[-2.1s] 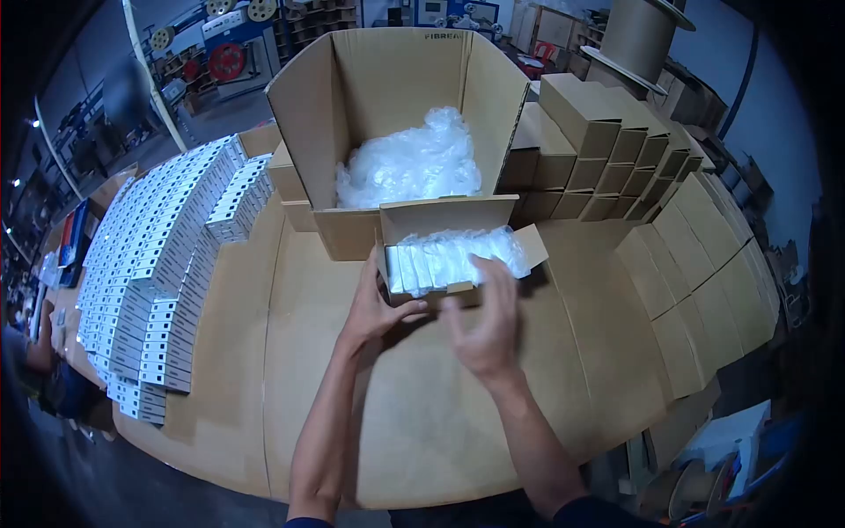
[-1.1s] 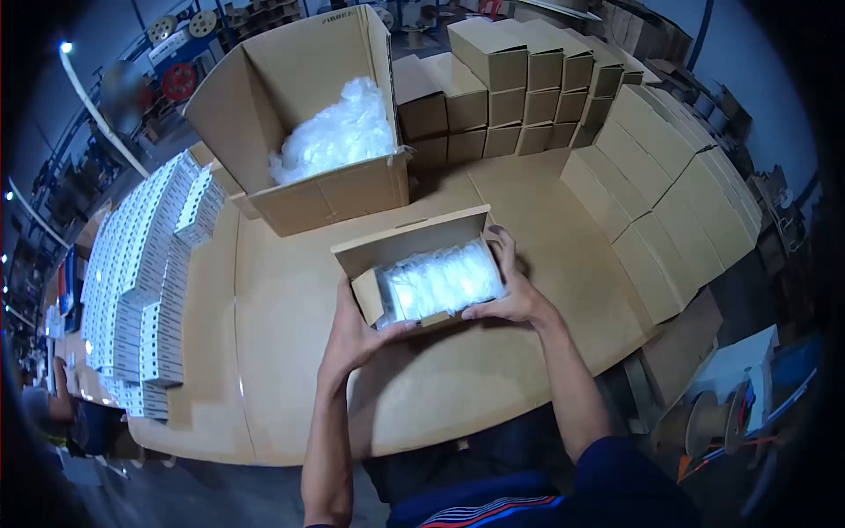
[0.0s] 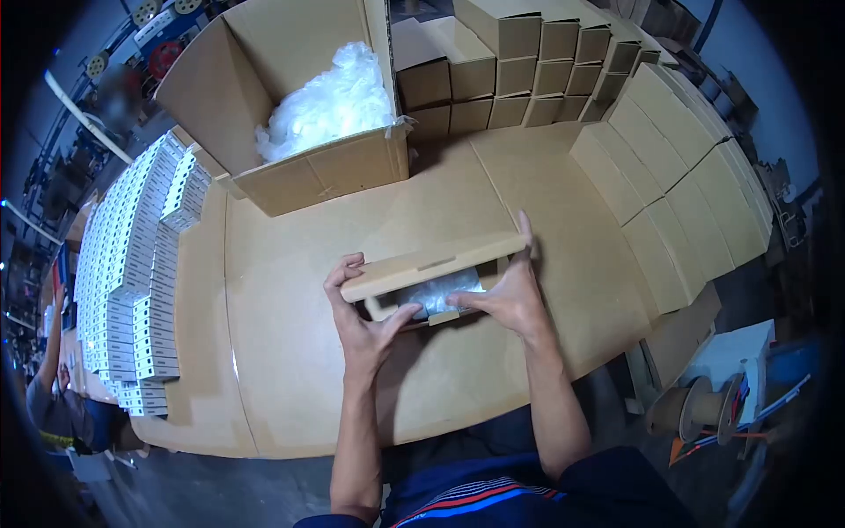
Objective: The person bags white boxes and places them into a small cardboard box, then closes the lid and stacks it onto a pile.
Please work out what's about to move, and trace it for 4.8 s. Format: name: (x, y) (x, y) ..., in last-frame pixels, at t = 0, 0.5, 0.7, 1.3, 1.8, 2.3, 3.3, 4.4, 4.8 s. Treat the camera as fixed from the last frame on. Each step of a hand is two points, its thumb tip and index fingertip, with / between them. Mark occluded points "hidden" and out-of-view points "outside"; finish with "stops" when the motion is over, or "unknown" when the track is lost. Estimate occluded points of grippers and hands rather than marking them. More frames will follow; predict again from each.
small brown cardboard box: (433, 277) (436, 293) (438, 293) (441, 287) (445, 281) (433, 280) (434, 281) (438, 273) (436, 275)
left hand: (419, 304)/(357, 268) (408, 315)/(378, 297) (408, 319)/(390, 301) (425, 332)/(429, 308) (425, 331)/(429, 307) (420, 326)/(425, 307) (424, 320)/(420, 320) (430, 308)/(413, 306) (405, 304)/(381, 284)
right hand: (449, 302)/(525, 211) (452, 335)/(463, 309) (455, 333)/(462, 319) (507, 296)/(513, 283) (517, 292)/(521, 285) (454, 320)/(452, 274) (456, 312)/(466, 317) (461, 303)/(495, 271) (462, 302)/(493, 256)

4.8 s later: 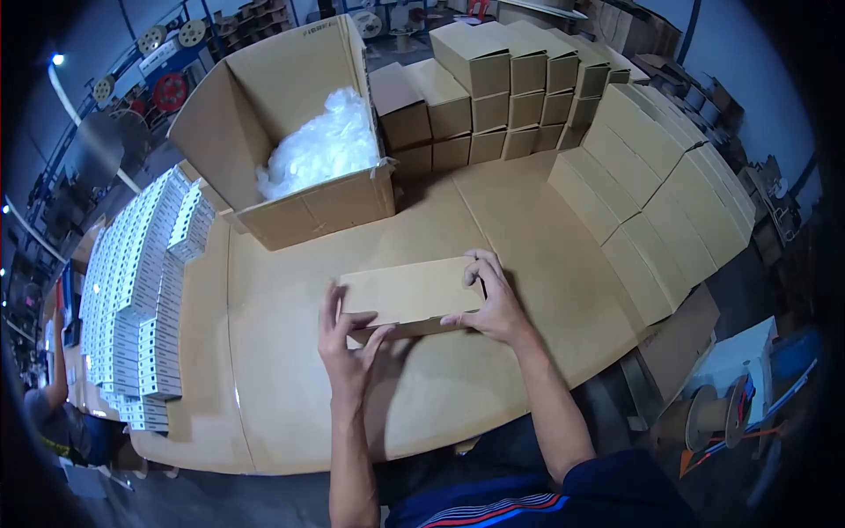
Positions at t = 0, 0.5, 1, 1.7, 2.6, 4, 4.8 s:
small brown cardboard box: (411, 296) (489, 261) (595, 171) (599, 171) stops
small brown cardboard box: (471, 57) (471, 57) (471, 57) (471, 57) (473, 54) (425, 314) (421, 384)
left hand: (389, 326)/(366, 307) (445, 277)/(427, 243) (584, 172)/(564, 132) (583, 175)/(574, 145) (472, 98)/(453, 77) (387, 369)/(346, 302) (341, 375)/(339, 366)
right hand: (442, 324)/(469, 280) (523, 302)/(564, 268) (615, 214)/(640, 210) (623, 220)/(637, 215) (490, 84)/(515, 56) (493, 326)/(528, 272) (477, 345)/(482, 328)

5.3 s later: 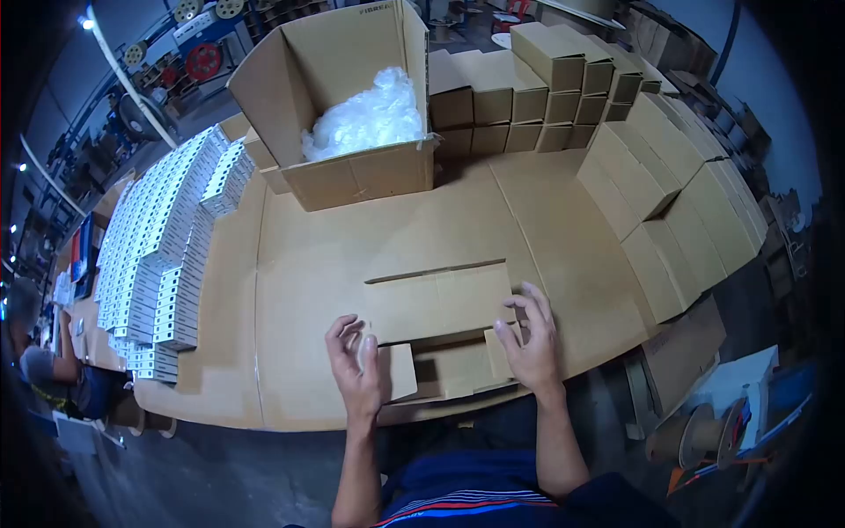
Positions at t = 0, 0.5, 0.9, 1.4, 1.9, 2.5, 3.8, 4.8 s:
small brown cardboard box: (444, 348) (448, 348) (415, 257) (399, 193) stops
small white product box: hidden hidden hidden hidden hidden (158, 252) (359, 79) (385, 118)
left hand: (374, 339)/(349, 318) (408, 369)/(370, 328) (348, 260)/(347, 236) (313, 194)/(332, 180) (284, 240)/(283, 227) (158, 270)/(145, 250) (328, 122)/(321, 116) (345, 172)/(347, 153)
right hand: (496, 325)/(512, 302) (494, 357)/(502, 315) (485, 238)/(470, 220) (461, 167)/(449, 158) (454, 172)/(472, 143) (182, 254)/(161, 238) (364, 96)/(349, 95) (370, 132)/(372, 136)

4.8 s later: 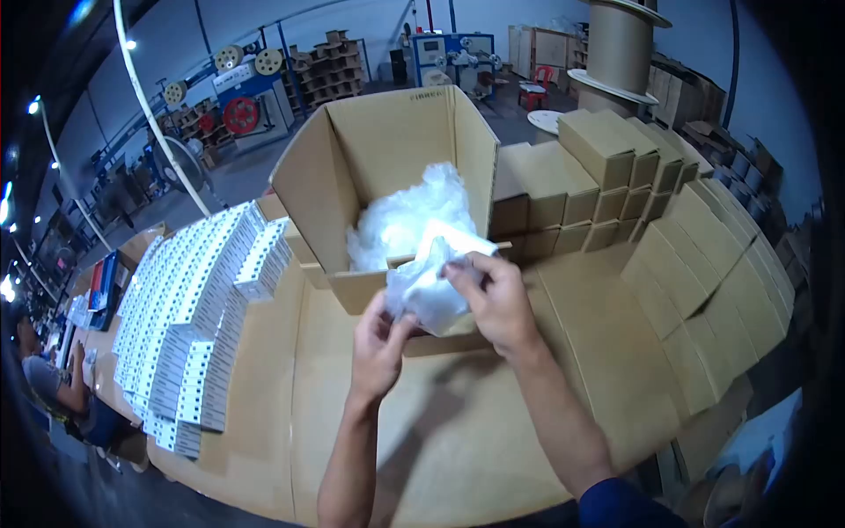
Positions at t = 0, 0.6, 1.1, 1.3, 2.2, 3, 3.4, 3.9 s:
small white product box: (457, 253) (519, 424) (507, 453) (532, 462) (529, 463) (521, 466) (524, 476) (513, 459)
clear plastic bag: (428, 293) (495, 474) (491, 496) (483, 482) (493, 490) (488, 489) (479, 469) (474, 485)
left hand: (411, 312)/(412, 287) (468, 454)/(468, 447) (473, 494)/(476, 482) (482, 486)/(470, 487) (483, 487)/(467, 492) (486, 495)/(475, 439) (422, 480)/(397, 444) (486, 495)/(472, 484)
right hand: (442, 273)/(440, 270) (517, 443)/(512, 445) (521, 449)/(497, 450) (526, 503)/(516, 461) (511, 483)/(519, 477) (515, 485)/(513, 482) (527, 482)/(514, 475) (504, 483)/(506, 473)

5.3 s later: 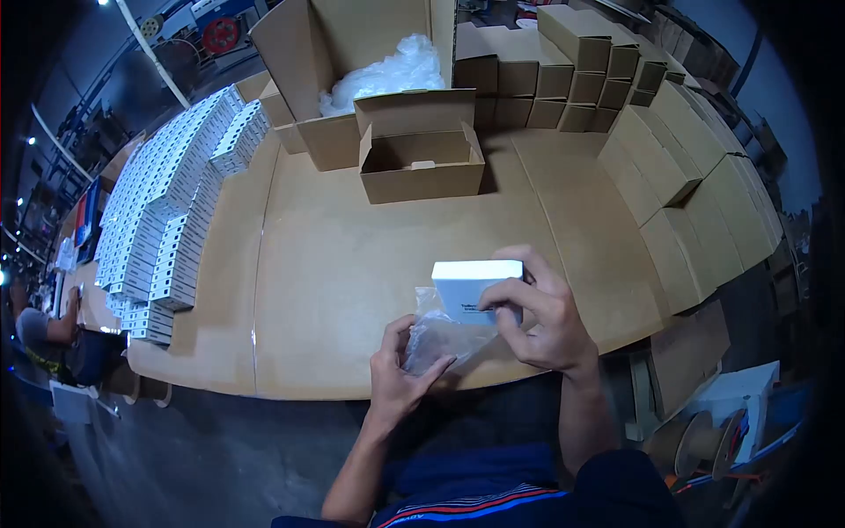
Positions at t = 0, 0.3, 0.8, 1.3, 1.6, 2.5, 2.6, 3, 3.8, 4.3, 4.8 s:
small white product box: (475, 289) (456, 299) (456, 278) (459, 313) (441, 307) (453, 330) (451, 328) (450, 330) (464, 322) (451, 321) (453, 317)
clear plastic bag: (442, 342) (439, 341) (452, 333) (457, 350) (438, 336) (453, 327) (451, 325) (450, 324) (456, 320) (451, 315) (449, 317)
left hand: (452, 356)/(417, 318) (451, 351)/(418, 312) (452, 348)/(444, 332) (444, 344)/(433, 319) (416, 328)/(400, 311) (421, 323)/(414, 313) (424, 324)/(424, 310) (414, 314)/(428, 310) (432, 320)/(441, 306) (402, 300)/(418, 308) (424, 324)/(412, 292)
right hand: (495, 311)/(487, 303) (470, 338)/(472, 316) (488, 286)/(471, 278) (484, 298)/(468, 297) (479, 313)/(479, 288) (490, 309)/(490, 303) (489, 312)/(489, 305) (479, 321)/(481, 317) (473, 331)/(472, 313) (463, 335)/(464, 308) (468, 329)/(469, 305)

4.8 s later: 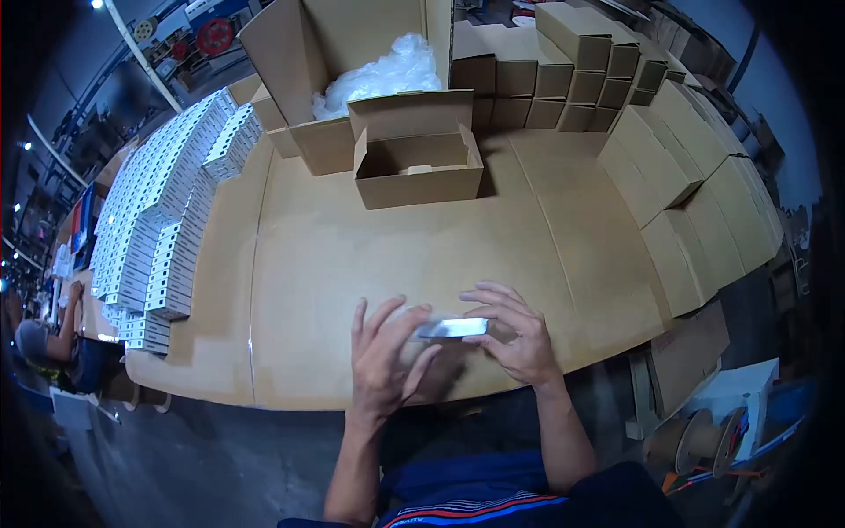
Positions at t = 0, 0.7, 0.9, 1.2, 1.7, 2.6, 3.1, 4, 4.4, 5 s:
small white product box: (453, 329) (425, 211) (409, 143) (450, 131) (459, 137) (465, 153) stops
clear plastic bag: (449, 329) (421, 206) (409, 135) (450, 124) (457, 133) (464, 153) stops
small white product box: hidden hidden hidden hidden hidden hidden (154, 200) (193, 176) (375, 26) (399, 17)
left hand: (423, 337)/(410, 307) (376, 249)/(363, 215) (381, 206)/(369, 170) (388, 205)/(370, 172) (394, 206)/(368, 176) (339, 224)/(309, 175) (156, 222)/(141, 200) (204, 212)/(193, 194) (317, 71)/(319, 64) (339, 34)/(340, 35)
right hand: (468, 340)/(469, 317) (459, 227)/(468, 215) (427, 161)/(438, 158) (454, 148)/(458, 129) (470, 144)/(474, 129) (457, 160)/(483, 125) (183, 208)/(157, 177) (196, 167)/(192, 157) (373, 46)/(367, 46) (381, 32)/(387, 17)

